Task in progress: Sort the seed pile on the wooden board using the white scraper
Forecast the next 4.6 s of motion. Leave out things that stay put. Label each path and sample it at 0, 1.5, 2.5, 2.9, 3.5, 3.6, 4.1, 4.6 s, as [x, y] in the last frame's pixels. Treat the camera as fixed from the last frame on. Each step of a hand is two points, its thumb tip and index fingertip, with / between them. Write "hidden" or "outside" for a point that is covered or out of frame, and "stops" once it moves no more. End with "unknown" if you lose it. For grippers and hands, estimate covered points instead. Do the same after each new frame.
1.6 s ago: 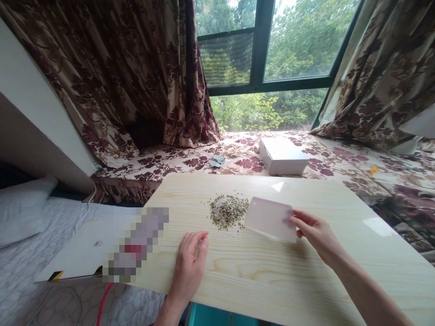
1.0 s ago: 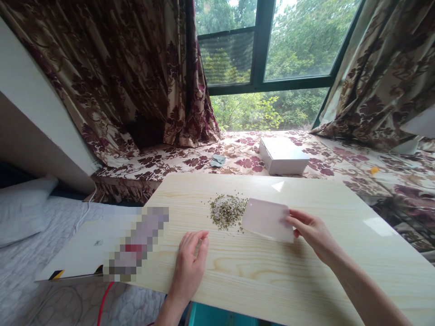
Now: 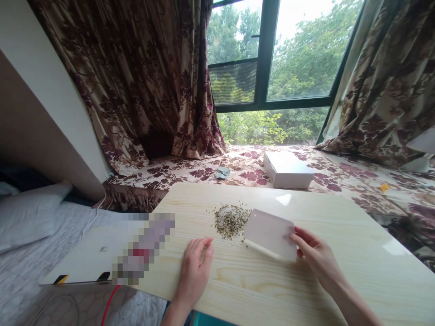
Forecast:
white plastic scraper: [270, 234] [272, 232] [261, 227] [267, 233] [249, 240] [247, 240] [255, 267] outside
right hand: [291, 233]/[287, 226] [293, 233]/[288, 223] [274, 221]/[268, 215] [281, 225]/[273, 219] [264, 232]/[256, 226] [262, 231]/[254, 226] [265, 247]/[260, 245] [289, 296]/[281, 294]

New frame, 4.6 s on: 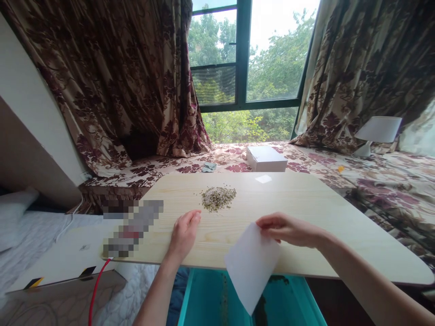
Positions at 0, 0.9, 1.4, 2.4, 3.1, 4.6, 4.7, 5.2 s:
white plastic scraper: [252, 265] [250, 198] [250, 199] [251, 200] [249, 199] [243, 196] [242, 196] [239, 199]
right hand: [261, 233]/[256, 237] [264, 195]/[258, 191] [264, 196]/[259, 192] [266, 197]/[260, 193] [264, 196]/[259, 193] [257, 189]/[252, 188] [255, 189]/[250, 188] [248, 189]/[244, 189]

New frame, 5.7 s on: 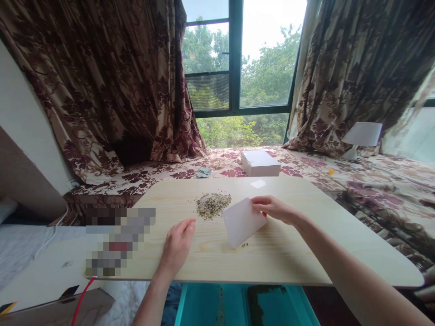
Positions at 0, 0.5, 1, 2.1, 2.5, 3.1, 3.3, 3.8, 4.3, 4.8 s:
white plastic scraper: [244, 222] [260, 231] [272, 244] [230, 207] [227, 210] [242, 216] [262, 224] [230, 260] [250, 207] [244, 205]
right hand: [251, 207]/[248, 208] [269, 216]/[265, 218] [282, 228]/[276, 229] [244, 203]/[241, 202] [239, 203]/[236, 203] [258, 210]/[254, 211] [277, 221]/[275, 218] [246, 248]/[242, 248] [264, 204]/[263, 202] [258, 201]/[255, 200]

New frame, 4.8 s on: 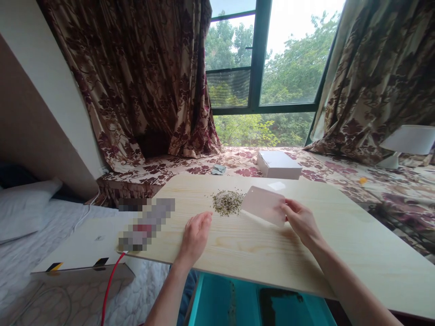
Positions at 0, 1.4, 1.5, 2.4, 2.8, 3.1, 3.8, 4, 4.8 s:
white plastic scraper: [264, 206] [263, 210] [264, 211] [257, 213] [258, 211] [256, 204] [240, 204] [238, 206] [243, 217]
right hand: [280, 204]/[276, 202] [282, 206]/[277, 202] [282, 207]/[276, 203] [272, 207]/[269, 203] [274, 205]/[270, 202] [271, 200]/[269, 198] [253, 197]/[251, 197] [251, 198]/[249, 197] [254, 205]/[251, 205]

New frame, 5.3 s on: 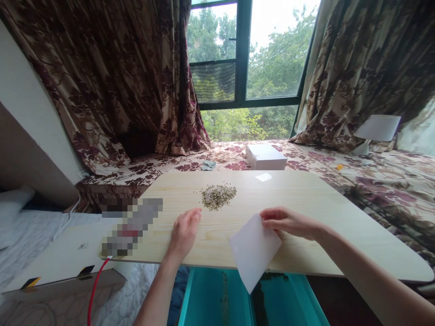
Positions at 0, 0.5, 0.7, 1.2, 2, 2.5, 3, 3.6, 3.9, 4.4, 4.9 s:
white plastic scraper: [254, 251] [255, 193] [249, 193] [251, 198] [248, 197] [246, 198] [246, 200] [244, 199] [241, 201] stops
right hand: [261, 223]/[259, 227] [268, 188]/[264, 186] [263, 189]/[260, 187] [265, 194]/[261, 192] [263, 194]/[259, 191] [260, 194]/[257, 191] [261, 195]/[257, 192] [258, 194]/[255, 192] [256, 194]/[253, 192] stops

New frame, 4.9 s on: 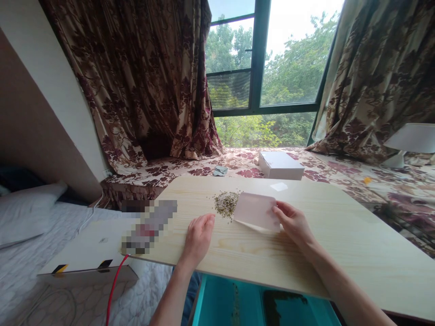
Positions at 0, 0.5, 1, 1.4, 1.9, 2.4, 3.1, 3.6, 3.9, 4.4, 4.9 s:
white plastic scraper: [256, 210] [253, 210] [247, 210] [243, 221] [242, 253] [262, 209] [255, 205] [256, 214] [245, 229] [265, 212] [262, 208]
right hand: [270, 204]/[267, 203] [268, 204]/[266, 202] [262, 204]/[260, 203] [257, 210]/[252, 211] [261, 237]/[252, 235] [275, 201]/[273, 201] [267, 198]/[265, 199] [271, 209]/[266, 209] [259, 222]/[254, 222] [281, 210]/[279, 209] [277, 202]/[275, 202]

